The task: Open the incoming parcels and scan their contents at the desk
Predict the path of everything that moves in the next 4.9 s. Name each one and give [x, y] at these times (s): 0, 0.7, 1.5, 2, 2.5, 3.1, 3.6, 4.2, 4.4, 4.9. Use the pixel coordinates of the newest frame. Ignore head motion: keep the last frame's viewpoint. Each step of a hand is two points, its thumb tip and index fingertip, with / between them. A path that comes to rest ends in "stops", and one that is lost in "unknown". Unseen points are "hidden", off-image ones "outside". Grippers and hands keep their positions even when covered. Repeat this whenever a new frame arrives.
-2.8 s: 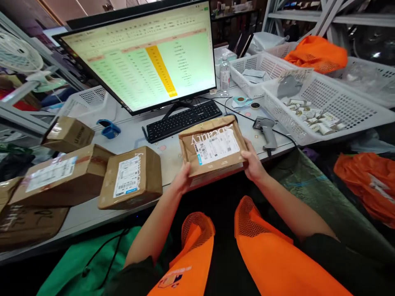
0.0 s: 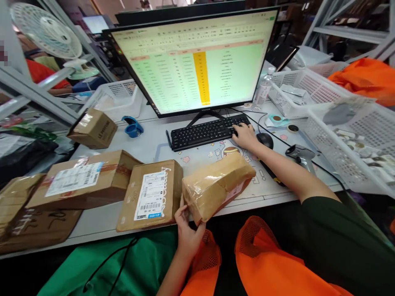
crumpled cardboard parcel: [217, 184] [219, 169] [219, 164] [218, 165] [217, 164] [219, 179] [216, 178] [217, 180] [221, 179] [221, 179]
black and yellow utility knife: [273, 173] [273, 170] [279, 194] [304, 148] [298, 175] [299, 227] [285, 218] [301, 171] [293, 196] [259, 200]
left hand: [201, 215]/[187, 205] [196, 168]/[196, 160] [237, 182]/[232, 162] [232, 182]/[231, 167] [213, 185]/[204, 163] [242, 198]/[230, 174] [236, 202]/[224, 177] [236, 209]/[222, 181] [243, 205]/[229, 180] [256, 198]/[240, 176]
right hand: [232, 135]/[232, 126] [270, 173]/[275, 169] [258, 195]/[255, 179] [277, 154]/[278, 145] [283, 175]/[283, 167] [274, 214]/[267, 195] [266, 211]/[257, 191] [288, 172]/[283, 159] [289, 189]/[275, 174] [258, 185]/[258, 180]

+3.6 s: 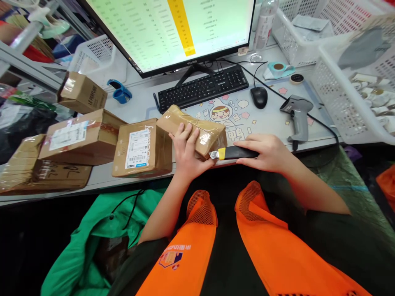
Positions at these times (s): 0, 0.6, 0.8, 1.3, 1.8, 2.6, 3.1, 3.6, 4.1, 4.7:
crumpled cardboard parcel: [192, 132] [192, 132] [197, 132] [198, 133] [199, 133] [179, 134] [178, 134] [185, 142] [187, 140] [184, 144]
black and yellow utility knife: [236, 153] [272, 113] [249, 130] [217, 131] [288, 125] [238, 138] stops
left hand: [214, 155]/[199, 129] [211, 160]/[198, 134] [219, 156]/[206, 134] [231, 150]/[217, 130] [238, 143]/[220, 129] [196, 153]/[194, 147] [202, 154]/[197, 146] [201, 151]/[198, 147] [171, 177]/[182, 163] [150, 105]/[153, 121]
right hand: [236, 159]/[233, 143] [267, 122]/[267, 110] [259, 134]/[250, 123] [225, 131]/[231, 130] [280, 128]/[285, 129] [201, 153]/[190, 137] [201, 141]/[197, 137] [210, 122]/[207, 126] [220, 116]/[217, 111] [221, 171]/[215, 170]

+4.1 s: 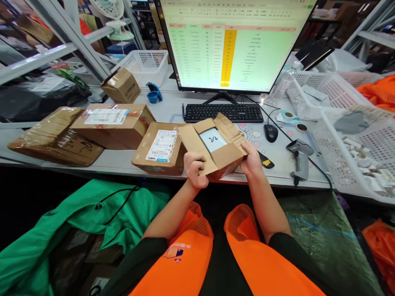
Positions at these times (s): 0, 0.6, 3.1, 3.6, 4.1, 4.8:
gray barcode scanner: [301, 155] [301, 155] [304, 154] [303, 159] [301, 172] [288, 138]
light blue product box: [213, 139] [213, 139] [207, 153] [217, 145] [222, 144] [209, 151]
left hand: [199, 176]/[203, 168] [191, 114]/[186, 127] [195, 152]/[182, 138] [205, 145]/[186, 134] [218, 152]/[191, 135] [205, 167]/[195, 156]
right hand: [244, 139]/[239, 134] [243, 182]/[237, 180] [292, 160]/[304, 161] [292, 162]/[300, 160] [288, 177]/[290, 176] [237, 123]/[240, 117]

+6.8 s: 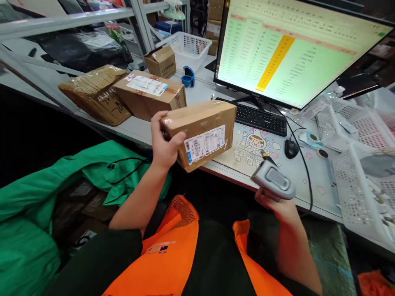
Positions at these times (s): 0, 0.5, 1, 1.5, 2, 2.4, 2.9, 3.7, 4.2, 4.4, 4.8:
small cardboard parcel with white label: hidden [213, 135] [211, 127] [214, 121] [206, 126] [207, 128] [194, 128] [227, 136] [228, 135] [228, 135] [225, 137]
gray barcode scanner: [273, 181] [297, 179] [320, 182] stops
black and yellow utility knife: [267, 158] [267, 158] [267, 158] [267, 158] [267, 164] [226, 158] [290, 163] [257, 174] [255, 163] [258, 159] [289, 155]
right hand: [257, 194]/[259, 187] [288, 187]/[290, 182] [276, 141]/[276, 139] [263, 121]/[266, 123] [262, 167]/[264, 160] [224, 165]/[224, 152] [282, 163]/[289, 156] [250, 180]/[252, 165] [249, 169]/[246, 157] [257, 163]/[254, 153] [286, 158]/[282, 148]

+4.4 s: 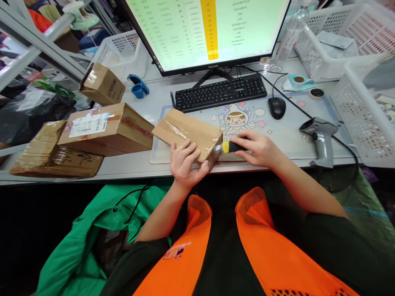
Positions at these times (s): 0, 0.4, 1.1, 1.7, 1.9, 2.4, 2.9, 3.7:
small cardboard parcel with white label: [188, 137] [191, 138] [206, 143] [211, 143] [215, 143] [217, 141] [216, 139] [211, 135]
black and yellow utility knife: [235, 146] [265, 127] [216, 139] [315, 119] [290, 127] [281, 137] stops
left hand: [207, 160]/[203, 155] [179, 149]/[167, 133] [205, 160]/[194, 153] [199, 160]/[194, 154] [201, 144]/[201, 133] [205, 138]/[218, 113] [205, 132]/[217, 125] [198, 107]/[202, 105]
right hand: [238, 149]/[232, 138] [263, 132]/[256, 120] [212, 143]/[223, 144] [307, 127]/[314, 131] [288, 130]/[289, 128] [233, 133]/[239, 114] [236, 132]/[241, 115] [246, 150]/[244, 145]

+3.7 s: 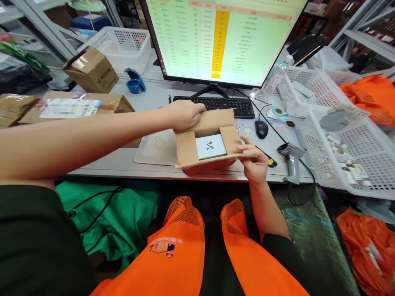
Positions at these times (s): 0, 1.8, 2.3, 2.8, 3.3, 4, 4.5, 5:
gray barcode scanner: [291, 156] [291, 156] [291, 156] [297, 160] [280, 166] [272, 160] [293, 154] [295, 154]
light blue product box: [210, 146] hidden [196, 140] [166, 148] [178, 147] [174, 138] [162, 144] [161, 147]

